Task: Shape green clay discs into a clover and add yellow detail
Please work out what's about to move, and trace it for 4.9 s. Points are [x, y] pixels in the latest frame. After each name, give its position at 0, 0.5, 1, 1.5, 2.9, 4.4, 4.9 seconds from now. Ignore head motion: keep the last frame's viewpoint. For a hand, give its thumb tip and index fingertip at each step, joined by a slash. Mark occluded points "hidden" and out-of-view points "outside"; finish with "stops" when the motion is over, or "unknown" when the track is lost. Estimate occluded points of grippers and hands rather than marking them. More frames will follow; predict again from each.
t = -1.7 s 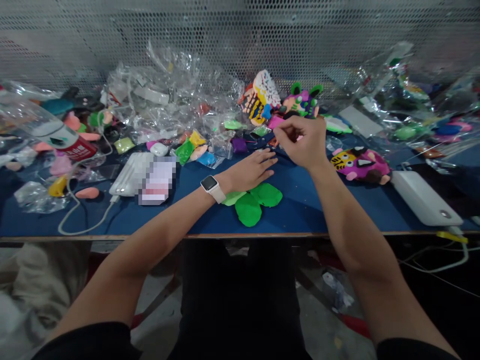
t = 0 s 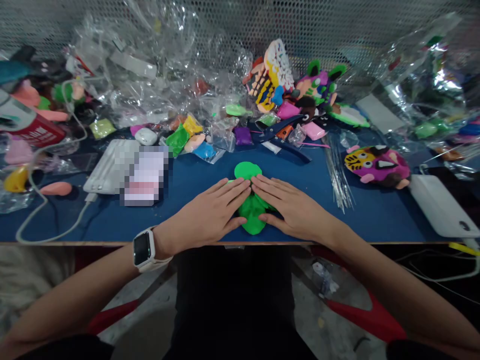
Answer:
left hand: [248, 221]/[258, 192] [247, 217]/[249, 184] [263, 196]/[264, 167] [286, 194]/[282, 167] [286, 189]/[274, 161] [239, 158]/[249, 161] [236, 157]/[245, 160]
right hand: [258, 216]/[245, 184] [258, 218]/[249, 179] [260, 213]/[259, 172] [291, 236]/[306, 197] [314, 257]/[319, 214] [255, 195]/[255, 197] [252, 192]/[258, 196]

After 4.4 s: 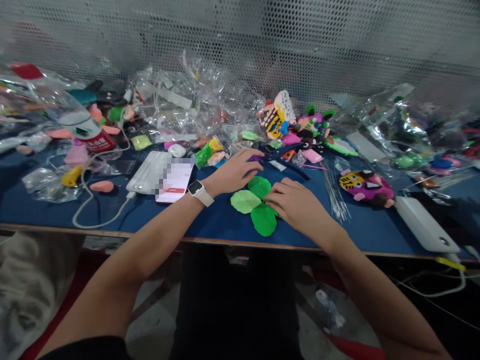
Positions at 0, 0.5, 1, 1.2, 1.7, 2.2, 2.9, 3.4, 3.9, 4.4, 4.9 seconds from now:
left hand: [255, 170]/[262, 173] [252, 169]/[259, 173] [250, 169]/[257, 173] [250, 170]/[257, 174] [251, 190]/[254, 197] [249, 196]/[255, 202] [255, 196]/[270, 195] [259, 200]/[273, 204] [260, 195]/[272, 194] [258, 186]/[266, 183] [248, 212]/[255, 183]
right hand: [267, 202]/[266, 204] [264, 200]/[268, 203] [265, 200]/[269, 203] [264, 200]/[269, 204] [269, 203]/[265, 194] [269, 213]/[262, 194] [270, 215]/[263, 195] [274, 217]/[269, 198] [274, 218]/[268, 198] [262, 233]/[258, 217] [271, 230]/[271, 206]

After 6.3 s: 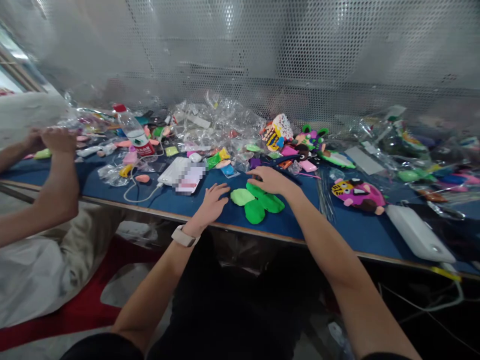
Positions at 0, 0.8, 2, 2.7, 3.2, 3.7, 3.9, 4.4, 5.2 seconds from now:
left hand: [226, 197]/[232, 186] [214, 170]/[225, 170] [225, 190]/[231, 192] [245, 199]/[244, 197] [252, 200]/[248, 199] [253, 202]/[249, 200] [253, 202]/[251, 198] [253, 201]/[252, 197] [254, 197]/[250, 197]
right hand: [248, 181]/[245, 176] [246, 187]/[243, 178] [228, 181]/[233, 192] [248, 178]/[247, 182] [252, 186]/[245, 182] [252, 185]/[246, 182] [252, 184]/[247, 181] [252, 181]/[248, 177] [256, 187]/[257, 180]

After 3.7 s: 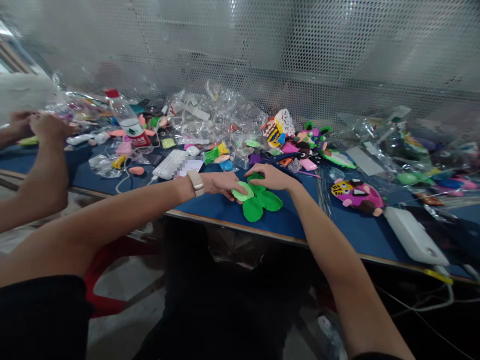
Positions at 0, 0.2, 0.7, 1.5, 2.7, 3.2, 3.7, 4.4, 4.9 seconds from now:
green clay clover: [255, 196] [255, 195] [255, 196] [255, 192] [261, 163] stops
left hand: [250, 199]/[246, 197] [250, 199]/[248, 195] [251, 198]/[249, 194] [251, 194]/[247, 194] [257, 163]/[256, 155] [255, 165]/[253, 160] [257, 166]/[252, 163] [258, 162]/[254, 159] [261, 163]/[255, 159]
right hand: [249, 182]/[244, 178] [250, 181]/[244, 177] [250, 177]/[246, 173] [254, 184]/[255, 177] [261, 164]/[265, 158] [257, 168]/[260, 164] [258, 167]/[261, 163] [261, 162]/[266, 157] [257, 159]/[263, 159]

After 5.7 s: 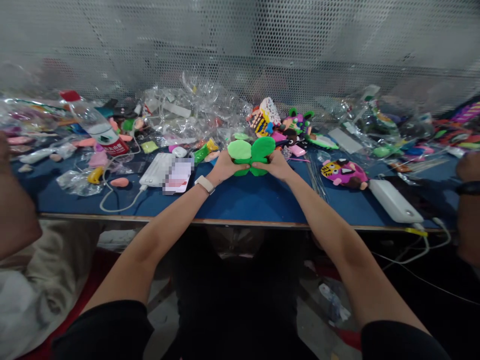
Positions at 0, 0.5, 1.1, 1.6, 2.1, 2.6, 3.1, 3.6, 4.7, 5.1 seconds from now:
green clay clover: [251, 157] [251, 150] [250, 147] [250, 148] [252, 153] [259, 156] [278, 157] [284, 148] [268, 179] [261, 193]
left hand: [253, 168]/[248, 155] [253, 165]/[246, 158] [254, 165]/[246, 156] [250, 157]/[246, 153] [250, 156]/[248, 154] [254, 168]/[249, 150] [257, 173]/[253, 157] [256, 170]/[255, 163] [252, 164]/[251, 161] [233, 142]/[243, 150]
right hand: [250, 168]/[253, 159] [250, 157]/[252, 153] [253, 151]/[253, 151] [249, 156]/[253, 156] [247, 163]/[253, 153] [261, 164]/[261, 156] [286, 159]/[274, 149] [290, 145]/[277, 136] unknown

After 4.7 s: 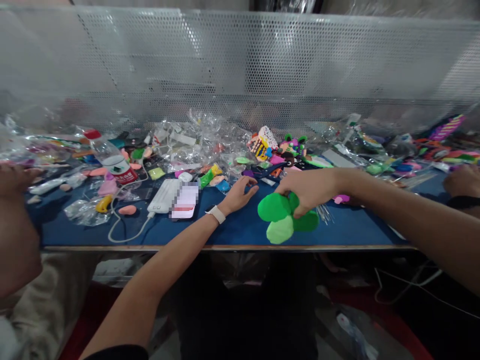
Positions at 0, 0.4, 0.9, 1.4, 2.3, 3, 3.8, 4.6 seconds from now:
green clay clover: [274, 201] [268, 215] stops
yellow clay packet: [216, 170] [216, 170] [216, 170] [216, 170] [216, 170] [216, 170] [226, 157] [238, 167]
left hand: [257, 186]/[255, 183] [239, 167]/[247, 173] [245, 171]/[247, 175] [243, 169]/[244, 176] [245, 185]/[239, 190] [238, 175]/[235, 181] [225, 162]/[225, 154] [240, 170]/[239, 167]

